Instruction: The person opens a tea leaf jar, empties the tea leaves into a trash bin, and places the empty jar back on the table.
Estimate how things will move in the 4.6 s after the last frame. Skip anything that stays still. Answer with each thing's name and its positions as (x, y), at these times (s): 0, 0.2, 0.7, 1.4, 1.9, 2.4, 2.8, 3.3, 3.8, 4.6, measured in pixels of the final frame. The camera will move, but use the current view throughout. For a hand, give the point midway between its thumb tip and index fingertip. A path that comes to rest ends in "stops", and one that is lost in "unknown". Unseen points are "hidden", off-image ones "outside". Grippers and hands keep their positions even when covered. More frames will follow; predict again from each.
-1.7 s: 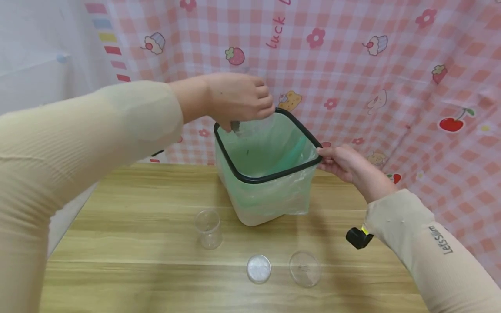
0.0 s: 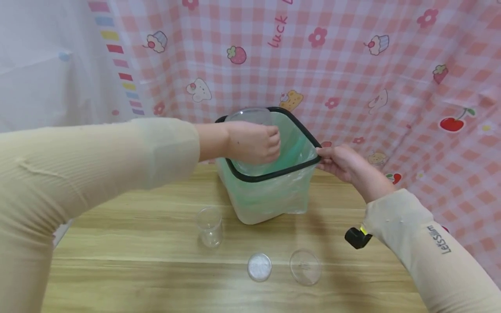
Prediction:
clear plastic tea jar: (250, 139) (253, 146) (251, 142) (243, 141) (240, 135) (215, 127) (179, 145) (174, 177) (181, 198) (187, 209)
left hand: (268, 153) (270, 156) (265, 156) (250, 143) (240, 136) (214, 132) (182, 148) (177, 176) (182, 197) (188, 206)

